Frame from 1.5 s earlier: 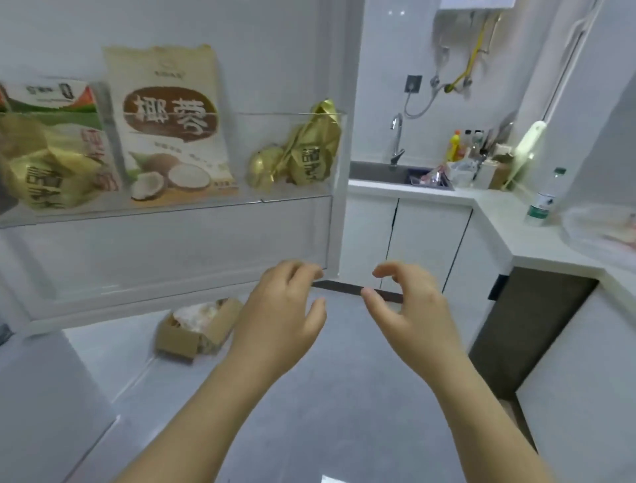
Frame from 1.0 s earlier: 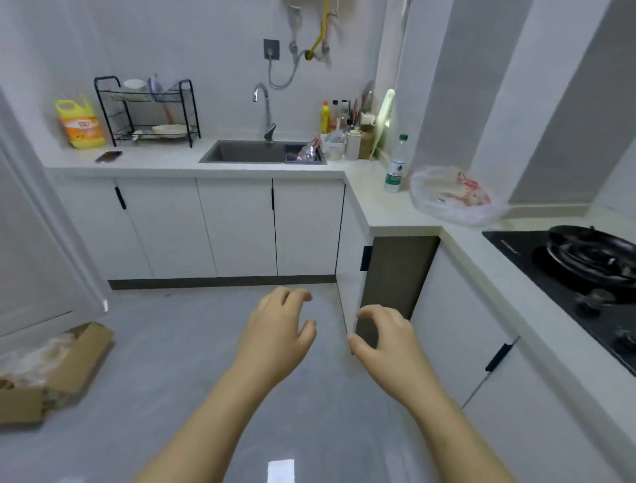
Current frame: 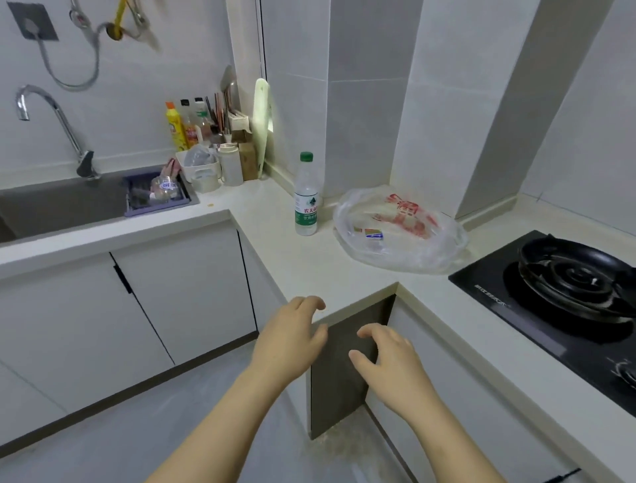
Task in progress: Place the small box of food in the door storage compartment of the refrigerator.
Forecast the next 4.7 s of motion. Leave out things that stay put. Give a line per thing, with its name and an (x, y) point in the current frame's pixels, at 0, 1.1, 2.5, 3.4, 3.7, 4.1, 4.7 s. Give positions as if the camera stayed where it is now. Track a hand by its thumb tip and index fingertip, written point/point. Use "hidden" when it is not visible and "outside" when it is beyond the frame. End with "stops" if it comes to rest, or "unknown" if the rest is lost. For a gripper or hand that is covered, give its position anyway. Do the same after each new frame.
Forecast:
small blue and gold butter pack: (359, 231) (362, 208) (369, 209) (338, 220) (283, 279) (146, 394) hidden
small blue and gold butter pack: (375, 244) (377, 224) (385, 213) (366, 222) (319, 272) (206, 367) outside
left hand: (327, 317)/(328, 295) (360, 227)/(366, 231) (364, 230)/(371, 218) (332, 236)/(334, 230) (276, 293)/(271, 288) (149, 389)/(140, 381) outside
right hand: (351, 344)/(352, 324) (380, 235)/(375, 232) (376, 236)/(382, 231) (350, 241)/(350, 228) (300, 293)/(304, 285) (207, 382)/(186, 358) outside

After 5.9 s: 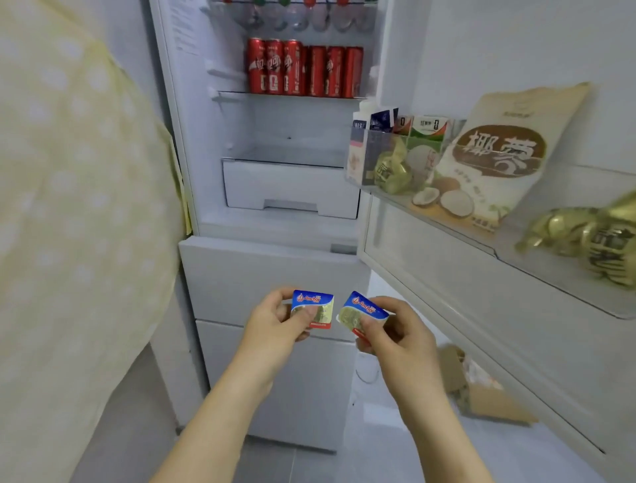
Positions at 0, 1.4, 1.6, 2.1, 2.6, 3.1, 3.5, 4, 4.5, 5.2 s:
small blue and gold butter pack: (312, 309) (364, 110) (393, 89) (452, 143) (459, 123) (456, 162) (443, 191) (422, 204) stops
small blue and gold butter pack: (362, 316) (340, 101) (403, 74) (468, 146) (475, 120) (469, 153) (437, 182) (425, 193) stops
left hand: (312, 300)/(308, 288) (385, 111)/(375, 90) (417, 84)/(408, 70) (461, 145)/(461, 133) (469, 126)/(467, 110) (458, 153)/(456, 146) (440, 181)/(452, 180) (446, 186)/(444, 190) (446, 185)/(439, 198) (473, 80)/(486, 88)
right hand: (360, 312)/(363, 302) (417, 133)/(394, 104) (478, 89)/(469, 68) (497, 163)/(516, 157) (514, 138)/(524, 124) (502, 160)/(518, 155) (480, 202)/(484, 201) (460, 206)/(483, 219) (451, 203)/(469, 217) (515, 86)/(515, 92)

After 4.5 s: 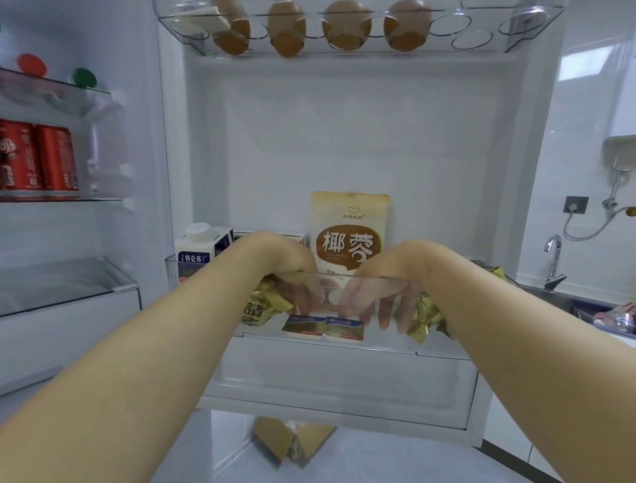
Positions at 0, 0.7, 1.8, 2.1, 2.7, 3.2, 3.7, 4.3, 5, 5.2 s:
left hand: (322, 299)/(312, 311) (338, 216)/(341, 220) outside outside outside outside outside outside outside outside
right hand: (342, 317)/(345, 319) (382, 226)/(381, 229) outside outside outside outside outside outside outside outside

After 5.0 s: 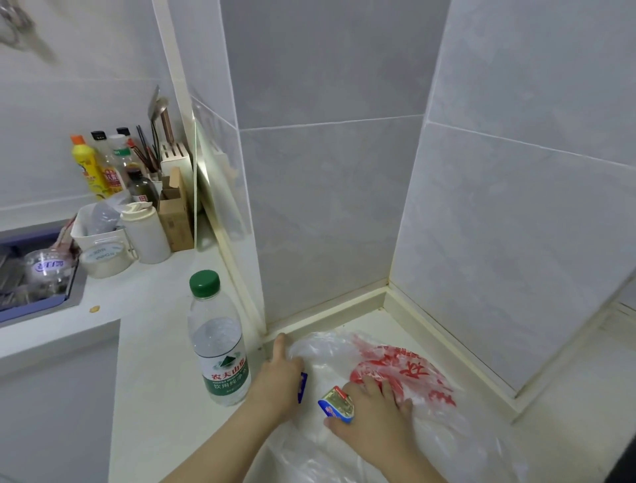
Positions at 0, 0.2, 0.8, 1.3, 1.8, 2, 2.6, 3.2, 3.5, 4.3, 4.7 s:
small blue and gold butter pack: (337, 404) (339, 404) (346, 405) (359, 387) (318, 392) (222, 452) hidden hidden hidden hidden hidden
small blue and gold butter pack: (301, 387) (301, 393) (321, 374) (315, 352) (259, 379) (164, 455) hidden hidden hidden hidden hidden
left hand: (290, 382)/(298, 366) (294, 397)/(299, 369) (332, 382)/(324, 352) (331, 345)/(316, 326) (264, 372)/(262, 367) (169, 444)/(169, 441) unknown
right hand: (325, 416)/(339, 386) (331, 416)/(341, 382) (342, 416)/(349, 389) (349, 379)/(355, 381) (310, 395)/(304, 381) (218, 444)/(220, 440) unknown

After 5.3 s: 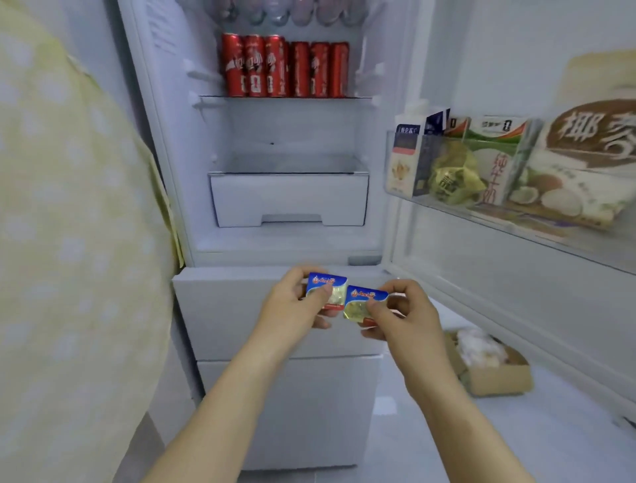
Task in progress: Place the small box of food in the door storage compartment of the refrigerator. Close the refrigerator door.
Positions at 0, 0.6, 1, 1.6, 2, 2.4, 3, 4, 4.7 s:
small blue and gold butter pack: (366, 306) (532, 165) outside (563, 197) (564, 219) (565, 218) (565, 222) (572, 222) hidden
small blue and gold butter pack: (326, 292) (462, 155) (567, 111) (510, 190) (508, 204) (522, 204) (520, 199) (521, 206) hidden
left hand: (330, 281)/(333, 270) (455, 146)/(469, 127) (573, 102)/(586, 91) (515, 168)/(522, 168) (500, 185)/(506, 188) (501, 200)/(486, 200) (538, 197)/(540, 189) (558, 176)/(554, 186) outside
right hand: (370, 296)/(377, 288) (531, 158)/(559, 144) outside (569, 190)/(569, 187) (577, 210)/(569, 209) (576, 214)/(564, 207) (569, 219)/(567, 220) (570, 186)/(569, 192) outside

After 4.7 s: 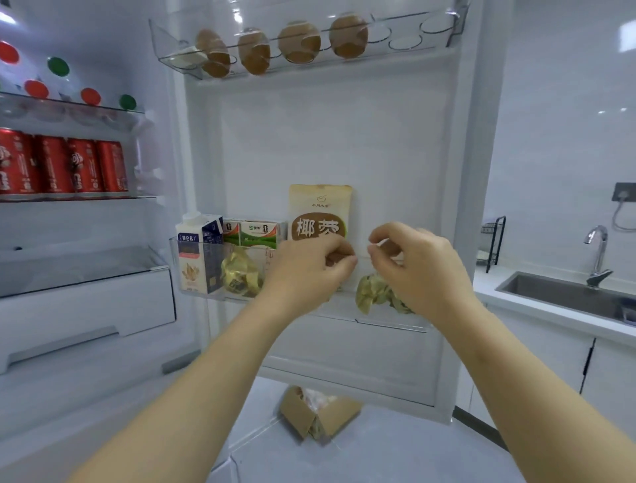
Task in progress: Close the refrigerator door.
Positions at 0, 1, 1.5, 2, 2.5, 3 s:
white refrigerator door: (323, 174) (470, 231) (154, 240) outside outside (11, 149)
left hand: (356, 252)/(359, 254) (349, 311)/(321, 274) (43, 455)/outside outside outside outside
right hand: (370, 242)/(369, 238) (469, 324)/(483, 320) (200, 457)/outside outside outside outside

